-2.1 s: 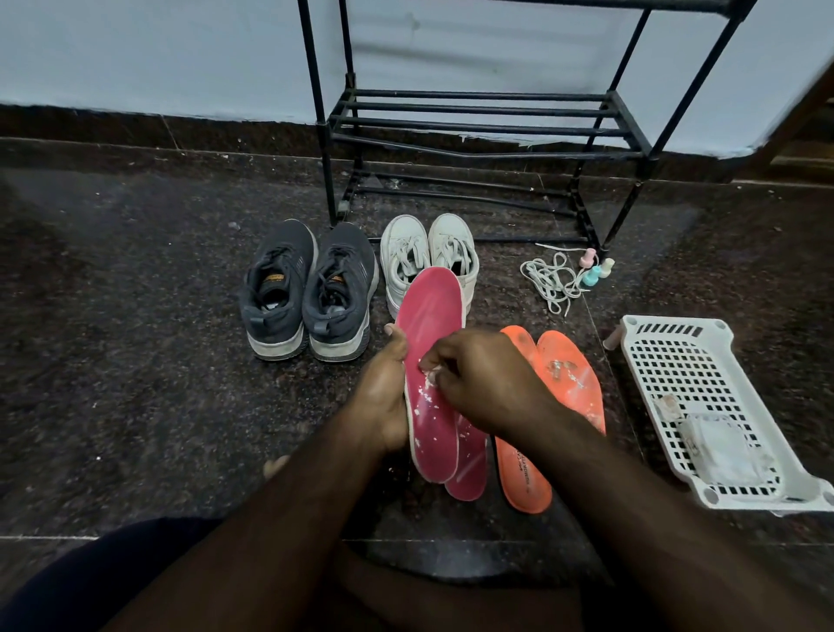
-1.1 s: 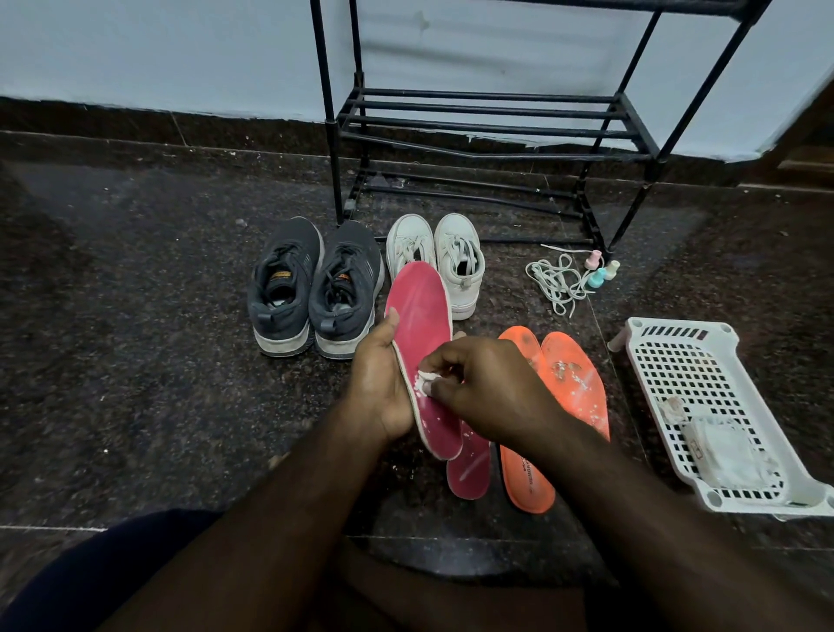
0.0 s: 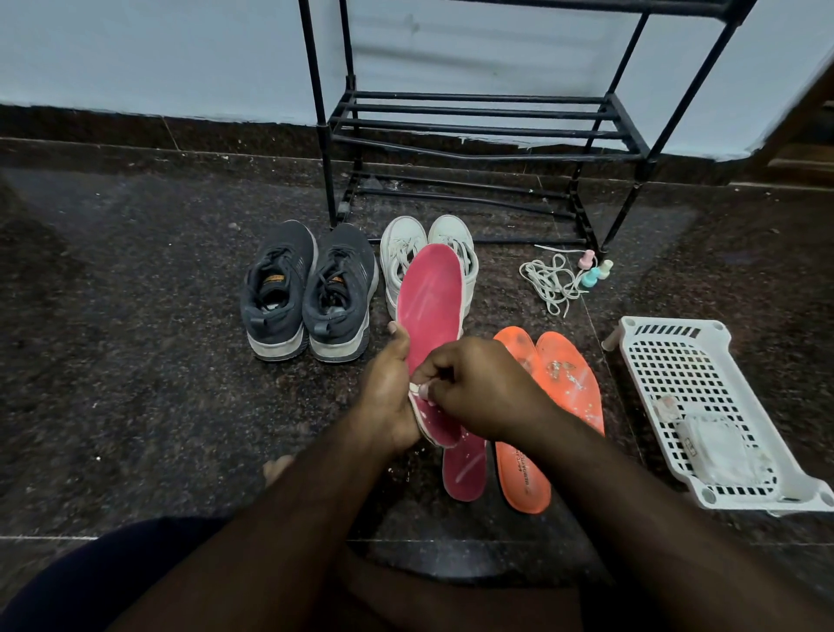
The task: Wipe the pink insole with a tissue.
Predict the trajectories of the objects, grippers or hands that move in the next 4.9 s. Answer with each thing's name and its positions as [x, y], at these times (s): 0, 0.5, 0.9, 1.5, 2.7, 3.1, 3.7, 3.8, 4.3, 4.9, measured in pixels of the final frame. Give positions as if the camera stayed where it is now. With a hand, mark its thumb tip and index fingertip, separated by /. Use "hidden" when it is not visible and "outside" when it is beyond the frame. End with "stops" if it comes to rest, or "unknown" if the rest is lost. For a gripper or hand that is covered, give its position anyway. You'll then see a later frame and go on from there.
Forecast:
pink insole: [431, 343] [422, 337] [417, 336] [416, 338] [432, 343] [431, 346] [443, 355] [448, 356] [444, 365] [429, 350]
crumpled white tissue: [420, 390] [414, 380] [414, 387] [423, 387] [439, 369] [425, 387] [431, 380] [432, 379] [437, 374] [423, 395]
left hand: [401, 322]/[459, 345] [391, 318]/[455, 337] [387, 318]/[455, 344] [384, 317]/[460, 341] [403, 323]/[468, 340] [395, 324]/[458, 343] [409, 334]/[464, 350] [418, 339]/[467, 349] [413, 336]/[460, 352] [398, 328]/[452, 347]
right hand: [430, 384]/[414, 383] [427, 379]/[411, 377] [429, 384]/[413, 388] [430, 392]/[421, 397] [451, 368]/[428, 354] [432, 394]/[431, 396] [443, 376]/[430, 377] [455, 360]/[447, 359] [439, 373]/[431, 374] [433, 388]/[417, 386]

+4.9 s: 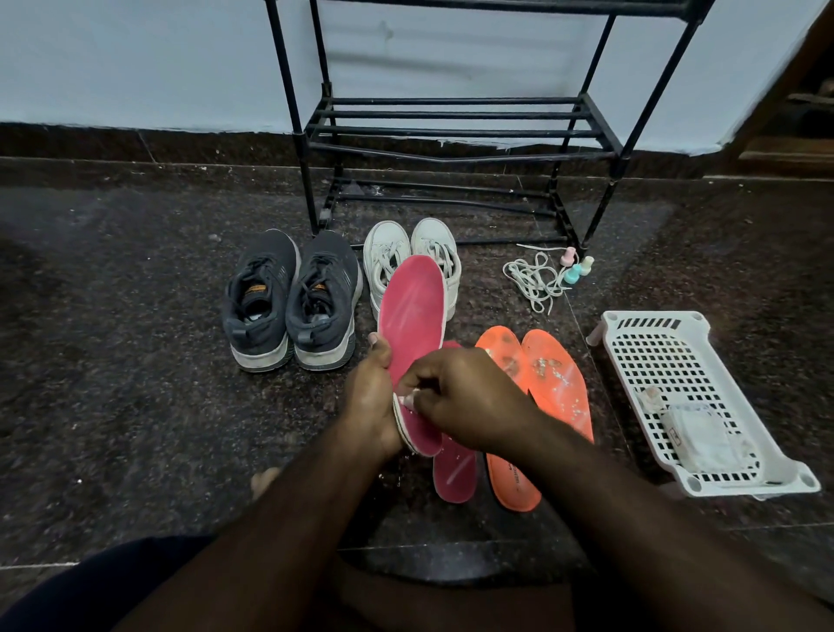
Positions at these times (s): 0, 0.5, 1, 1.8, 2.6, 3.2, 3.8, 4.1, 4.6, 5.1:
pink insole: [413, 353] [401, 343] [409, 350] [440, 388] [444, 398] [442, 386] [446, 393] stops
crumpled white tissue: [408, 399] [419, 379] [420, 364] [429, 348] [456, 329] hidden hidden hidden [453, 334] [438, 344]
left hand: [381, 333]/[436, 349] [366, 324]/[432, 343] [383, 330]/[438, 341] [420, 335]/[469, 348] [425, 334]/[478, 363] [423, 340]/[467, 367] [428, 345]/[470, 375] [427, 341]/[472, 374] [432, 337]/[475, 358] [437, 336]/[481, 356]
right hand: [417, 391]/[402, 390] [419, 381]/[411, 379] [423, 361]/[408, 347] [441, 346]/[436, 346] [462, 326]/[455, 324] [499, 360]/[481, 342] [650, 397]/[650, 374] [643, 406]/[641, 400] [456, 342]/[452, 332] [457, 344]/[442, 336]

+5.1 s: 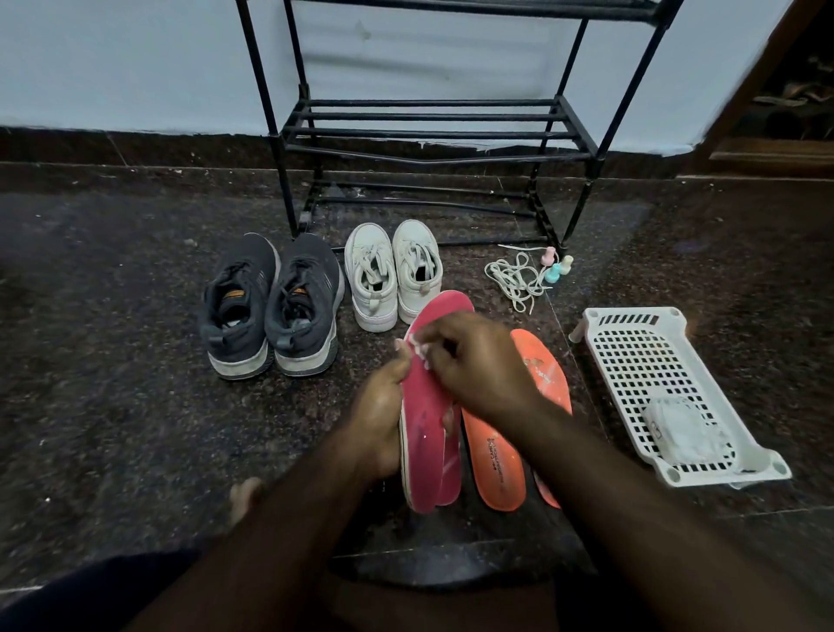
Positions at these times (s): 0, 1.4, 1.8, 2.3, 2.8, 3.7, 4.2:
pink insole: [426, 399] [419, 401] [425, 399] [424, 403] [422, 409] stops
crumpled white tissue: [418, 347] [424, 338] [430, 335] [413, 342] [428, 340] [424, 346] [452, 326]
left hand: [417, 339]/[461, 357] [394, 333]/[457, 363] [399, 336]/[458, 360] [387, 334]/[454, 356] [398, 329]/[459, 360] [414, 337]/[460, 367] [405, 333]/[463, 365]
right hand: [437, 347]/[422, 338] [437, 343]/[418, 332] [440, 336]/[431, 327] [429, 352]/[415, 349] [438, 345]/[429, 340] [429, 346]/[422, 340] [453, 324]/[450, 319]

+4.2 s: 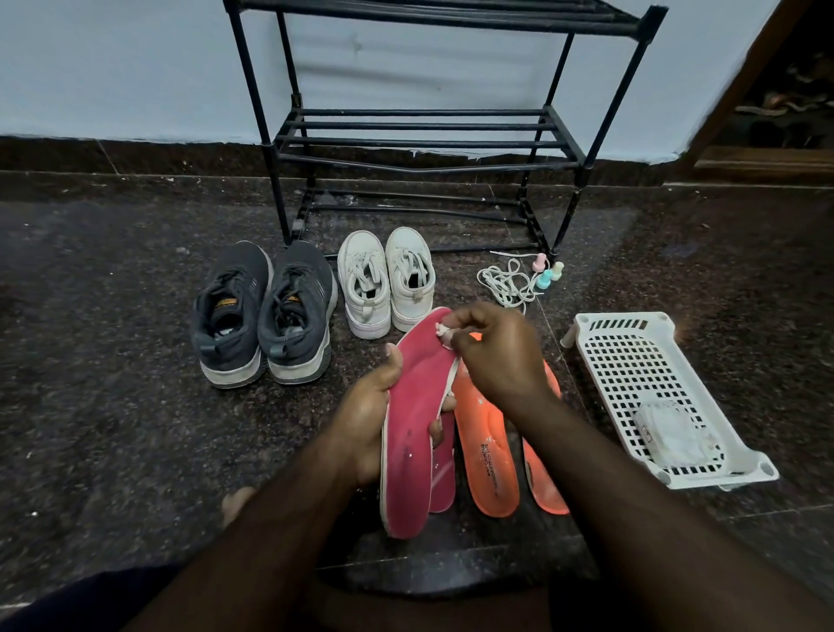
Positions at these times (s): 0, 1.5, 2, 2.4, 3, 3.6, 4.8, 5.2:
pink insole: [414, 420] [398, 373] [382, 369] [392, 370] [383, 369] [393, 369] [394, 367] [429, 391]
crumpled white tissue: [444, 334] [384, 385] [401, 373] [391, 360] [387, 403] [391, 369] [402, 366] [443, 405]
left hand: [398, 341]/[456, 372] [362, 336]/[420, 353] [351, 326]/[413, 341] [370, 341]/[418, 353] [361, 339]/[416, 353] [376, 343]/[414, 357] [399, 343]/[439, 356] [448, 386]/[472, 395]
right hand: [446, 331]/[442, 327] [394, 382]/[384, 383] [404, 371]/[401, 361] [395, 364]/[389, 361] [397, 400]/[388, 408] [401, 373]/[392, 376] [401, 372]/[408, 366] [468, 378]/[461, 376]

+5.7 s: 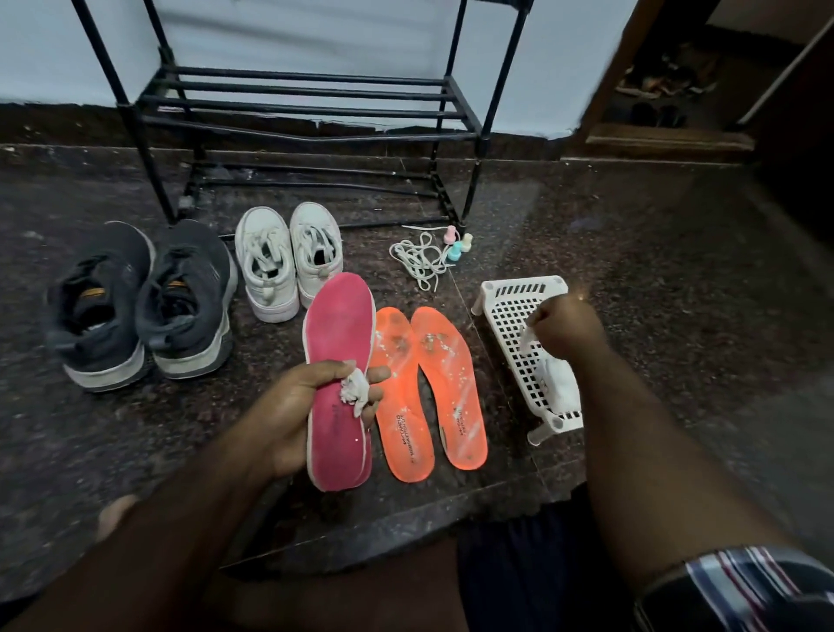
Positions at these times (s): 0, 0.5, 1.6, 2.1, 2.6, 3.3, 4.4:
pink insole: [339, 381] [313, 362] [259, 318] [271, 319] [283, 324] [263, 303] [296, 322]
crumpled white tissue: [354, 390] [328, 361] [285, 398] [274, 402] [288, 351] [312, 392] [296, 353]
small used tissue wad: [526, 339] [513, 358] stops
left hand: [360, 370]/[392, 381] [312, 335]/[353, 339] [235, 317]/[301, 315] [251, 316]/[313, 317] [262, 322]/[320, 326] [239, 302]/[283, 296] [273, 324]/[332, 331]
right hand: [538, 323]/[535, 329] [329, 367]/[315, 342] [294, 397]/[282, 399] [283, 394]/[265, 395] [293, 358]/[294, 362] [316, 385]/[313, 394] [302, 358]/[286, 352]

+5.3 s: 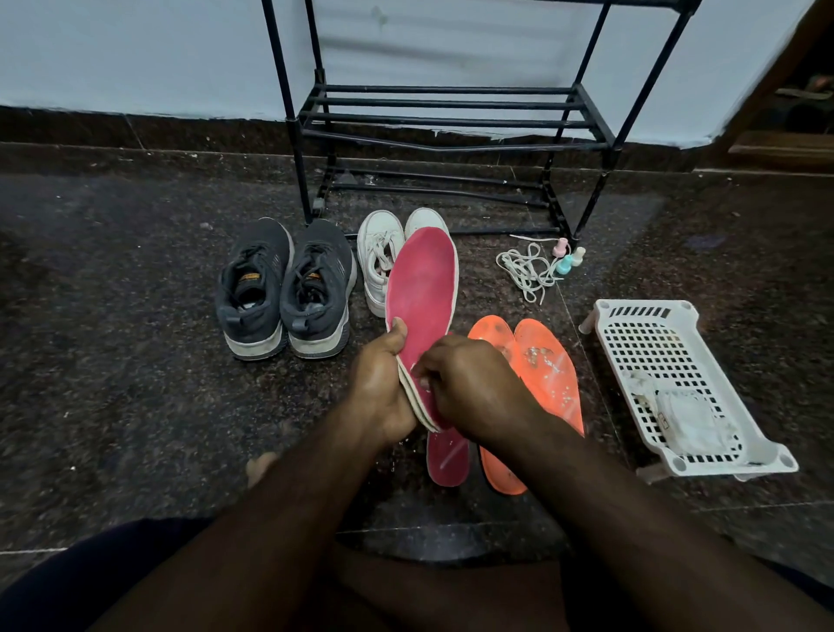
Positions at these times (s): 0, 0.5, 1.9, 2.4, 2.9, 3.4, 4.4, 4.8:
pink insole: [421, 327] [416, 328] [400, 316] [408, 319] [405, 318] [430, 343] [444, 360] [441, 372]
crumpled white tissue: [418, 384] [416, 403] [407, 381] [409, 372] [422, 370] [442, 322] [470, 294] [448, 323]
left hand: [398, 325]/[448, 341] [397, 321]/[445, 344] [383, 310]/[434, 325] [389, 313]/[445, 334] [386, 312]/[435, 322] [428, 349]/[444, 304] [444, 363]/[464, 321] [433, 318]/[464, 324]
right hand: [430, 385]/[416, 388] [425, 398]/[410, 398] [414, 387]/[406, 390] [420, 368]/[403, 362] [426, 371]/[418, 372] [447, 322]/[438, 315] [478, 294]/[466, 278] [455, 327]/[447, 322]

